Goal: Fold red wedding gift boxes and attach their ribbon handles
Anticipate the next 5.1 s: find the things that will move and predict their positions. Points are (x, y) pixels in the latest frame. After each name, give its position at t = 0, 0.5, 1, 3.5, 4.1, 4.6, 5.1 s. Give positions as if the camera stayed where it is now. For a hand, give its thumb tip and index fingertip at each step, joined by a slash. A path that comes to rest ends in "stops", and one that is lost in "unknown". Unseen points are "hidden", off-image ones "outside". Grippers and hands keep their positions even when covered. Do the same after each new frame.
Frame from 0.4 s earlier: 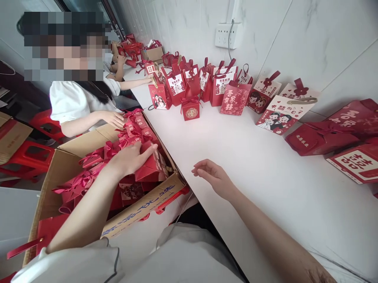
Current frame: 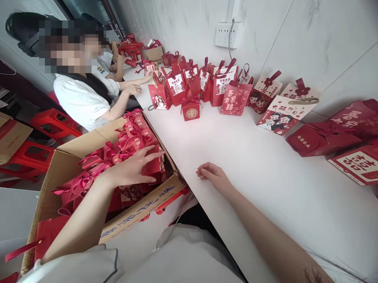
red and cream gift box with cartoon couple faces: (154, 164) (165, 166) (164, 167) (162, 162) stops
left hand: (156, 179)/(163, 152) (176, 172)/(165, 150) (162, 171)/(163, 156) (134, 185)/(134, 190) unknown
right hand: (201, 168)/(199, 171) (202, 168)/(200, 170) (202, 169)/(200, 171) (202, 171)/(200, 173) (201, 171)/(199, 173) (202, 172)/(199, 173) (208, 163)/(204, 162)

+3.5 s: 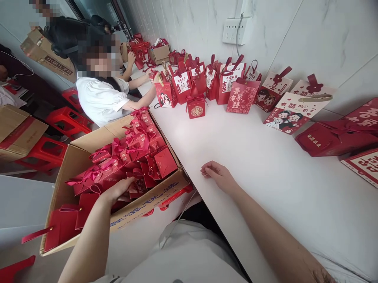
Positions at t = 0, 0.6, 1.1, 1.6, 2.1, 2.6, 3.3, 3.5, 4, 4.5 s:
bride-and-groom gift box with gold ribbon handle: (292, 113) (292, 113) (292, 113) (292, 113) (292, 113) (291, 103) (282, 177) (288, 179) (278, 167) (279, 168)
right hand: (205, 167)/(203, 170) (205, 168)/(203, 170) (206, 168)/(203, 170) (212, 159)/(208, 159) (325, 117)/(329, 112) (310, 93)/(321, 74) (320, 164)/(312, 165) (324, 160)/(321, 165) (311, 150)/(303, 151) (307, 153)/(299, 156)

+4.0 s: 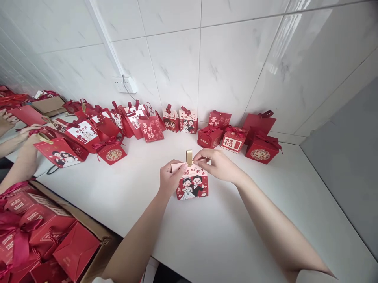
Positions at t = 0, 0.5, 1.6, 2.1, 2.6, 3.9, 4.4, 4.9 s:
bride-and-groom gift box with gold ribbon handle: (192, 182) (193, 184) (205, 165) (198, 159) (199, 159) (202, 156) (218, 185) (215, 176)
left hand: (186, 165)/(185, 168) (190, 169)/(188, 171) (189, 164)/(189, 161) (184, 159)/(192, 160) (185, 161)/(190, 163) (190, 164)/(193, 165) (205, 184)/(203, 164) (206, 182)/(205, 172)
right hand: (196, 162)/(194, 164) (196, 166)/(195, 169) (213, 137)/(215, 144) (209, 163)/(203, 163) unknown

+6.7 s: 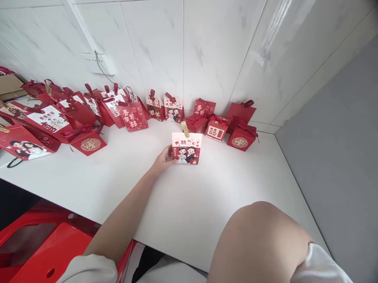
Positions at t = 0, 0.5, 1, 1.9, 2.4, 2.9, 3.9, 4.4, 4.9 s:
bride-and-groom gift box with gold ribbon handle: (186, 149) (188, 149) (188, 151) (189, 154) (189, 155) stops
large empty brown cardboard carton: hidden hidden (24, 254) (24, 254) outside outside outside outside outside

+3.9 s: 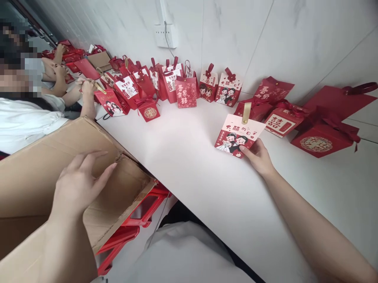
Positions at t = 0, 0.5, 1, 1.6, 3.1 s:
bride-and-groom gift box with gold ribbon handle: (238, 137) (239, 140) (238, 140) (223, 153) (221, 147)
large empty brown cardboard carton: (65, 200) (55, 205) (45, 210) (79, 174) (79, 174)
right hand: (241, 148)/(245, 140) (241, 150)/(245, 142) (240, 149)/(245, 141) (230, 162)/(228, 148) (248, 139)/(237, 151)

